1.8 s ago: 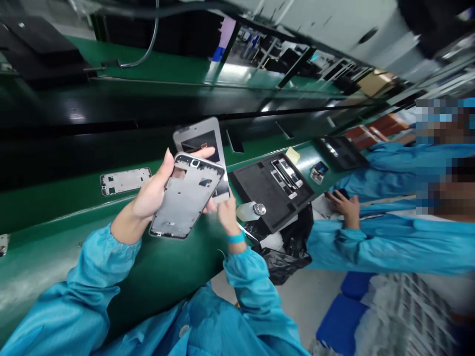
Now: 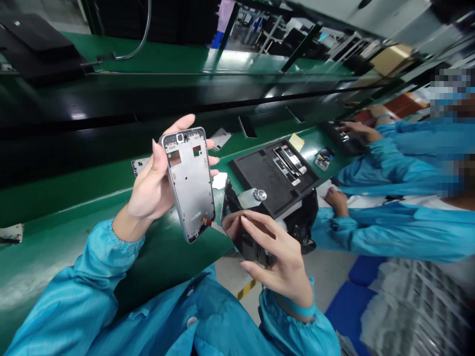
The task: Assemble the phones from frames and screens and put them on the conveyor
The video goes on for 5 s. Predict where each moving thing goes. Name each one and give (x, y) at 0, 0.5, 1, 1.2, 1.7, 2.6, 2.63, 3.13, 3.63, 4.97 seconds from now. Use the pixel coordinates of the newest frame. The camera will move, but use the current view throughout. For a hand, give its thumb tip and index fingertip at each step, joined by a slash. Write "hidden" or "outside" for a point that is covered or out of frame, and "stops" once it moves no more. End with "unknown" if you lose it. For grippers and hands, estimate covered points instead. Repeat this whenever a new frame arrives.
silver phone frame: (190, 185) (198, 204) (197, 215) (206, 198) (203, 197) (207, 234) (207, 235) (207, 220) (195, 207) (164, 166)
black phone screen: (239, 225) (245, 230) (240, 206) (238, 197) (215, 187) (206, 238) (206, 239) (208, 230) (198, 214) (164, 166)
left hand: (152, 126)/(190, 117) (175, 203)/(208, 134) (184, 219)/(215, 156) (203, 170)/(206, 140) (216, 170)/(206, 148) (207, 191)/(251, 197) (206, 193)/(255, 198) (214, 213)/(257, 194) (171, 207)/(232, 183) (113, 125)/(153, 122)
right hand: (238, 261)/(238, 218) (228, 276)/(236, 224) unknown

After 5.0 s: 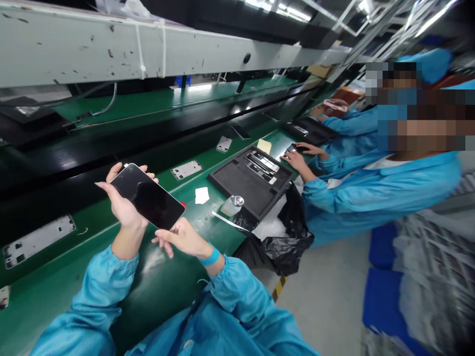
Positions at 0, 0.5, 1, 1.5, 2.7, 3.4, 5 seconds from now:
silver phone frame: (147, 197) (164, 182) (178, 169) stops
black phone screen: (147, 197) (164, 182) (178, 169) stops
silver phone frame: (223, 144) (223, 144) (223, 144) (232, 140) (180, 240) (182, 210) (162, 232)
black phone screen: hidden (266, 157) (266, 157) (266, 156) (197, 196) (157, 203) hidden
right hand: (154, 231)/(161, 249) (270, 179)/(260, 186) (268, 159)/(267, 159) (261, 165)/(267, 162) (205, 215)/(205, 190) (186, 181)/(185, 186) unknown

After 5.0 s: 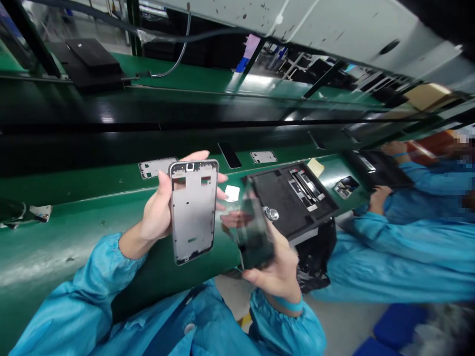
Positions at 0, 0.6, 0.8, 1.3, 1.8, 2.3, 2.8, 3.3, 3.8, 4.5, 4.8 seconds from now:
silver phone frame: (194, 211) (182, 190) (192, 194) (200, 202) (195, 202) (202, 221) (202, 216) (183, 194) (178, 188) (184, 178) (188, 158)
black phone screen: hidden (225, 218) (221, 206) (219, 200) (198, 189) (202, 221) (202, 216) (183, 194) (178, 188) (184, 178) (188, 158)
left hand: (165, 153)/(207, 151) (150, 154)/(175, 140) (174, 168)/(188, 150) (195, 178)/(197, 158) (198, 176)/(197, 159) (202, 169)/(223, 190) (193, 166)/(209, 174) (161, 143)/(179, 149) (149, 144)/(164, 146) (163, 141)/(185, 147) (190, 120)/(191, 125)

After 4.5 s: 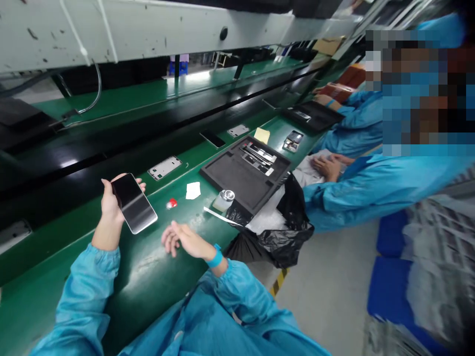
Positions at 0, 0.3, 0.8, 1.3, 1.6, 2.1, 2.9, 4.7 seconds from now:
silver phone frame: (134, 203) (135, 181) (160, 164) stops
black phone screen: (134, 203) (135, 181) (160, 164) stops
silver phone frame: (237, 131) (237, 131) (237, 131) (245, 128) (235, 123) (151, 177) (161, 230) (125, 236)
black phone screen: (259, 153) (259, 153) (259, 153) (262, 144) (262, 145) (268, 145) (155, 204) (129, 220)
left hand: (100, 177)/(126, 174) (121, 148)/(128, 151) (159, 134)/(151, 130) (246, 133)/(241, 122) (240, 123)/(238, 106) (137, 138)/(148, 138) (154, 216)/(181, 195) (29, 201)/(113, 177)
right hand: (172, 221)/(165, 250) (267, 189)/(247, 206) (262, 150)/(260, 154) (261, 156)/(265, 154) (258, 156)/(263, 156) (263, 152)/(273, 151) (188, 210)/(180, 186) (188, 228)/(151, 230)

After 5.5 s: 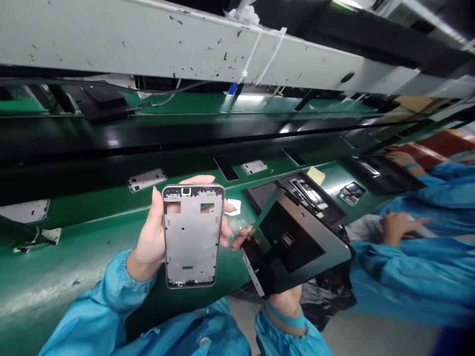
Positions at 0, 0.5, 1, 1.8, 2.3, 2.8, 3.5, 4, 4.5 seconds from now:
silver phone frame: (192, 235) (190, 203) (189, 203) (211, 214) (206, 211) (221, 242) (206, 224) (194, 215) (191, 210)
black phone screen: (293, 242) (234, 228) (229, 231) (220, 211) (209, 205) (221, 242) (206, 224) (194, 215) (191, 210)
left hand: (159, 180)/(212, 181) (160, 171)/(182, 157) (163, 171)/(182, 159) (205, 198)/(202, 174) (207, 190)/(202, 173) (214, 190)/(241, 208) (184, 174)/(207, 178) (161, 166)/(185, 168) (148, 164)/(180, 163)
right hand: (274, 306)/(252, 238) (235, 266)/(237, 227) (232, 266)/(230, 229) (217, 252)/(218, 206) (203, 237)/(205, 200) unknown

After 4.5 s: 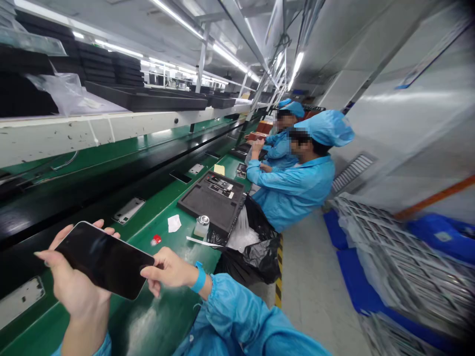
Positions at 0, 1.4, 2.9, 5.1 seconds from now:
silver phone frame: (104, 260) (171, 188) (179, 180) (179, 180)
black phone screen: (104, 260) (171, 188) (179, 180) (179, 180)
silver phone frame: (196, 169) (196, 169) (175, 253) (142, 270)
black phone screen: hidden (220, 182) (205, 197) (146, 214)
left hand: (35, 244)/(73, 226) (171, 170)/(165, 168) (165, 200)/(187, 199) (98, 221)/(140, 211)
right hand: (130, 281)/(150, 293) (224, 185)/(225, 184) (206, 215)/(213, 187) (171, 224)/(147, 229)

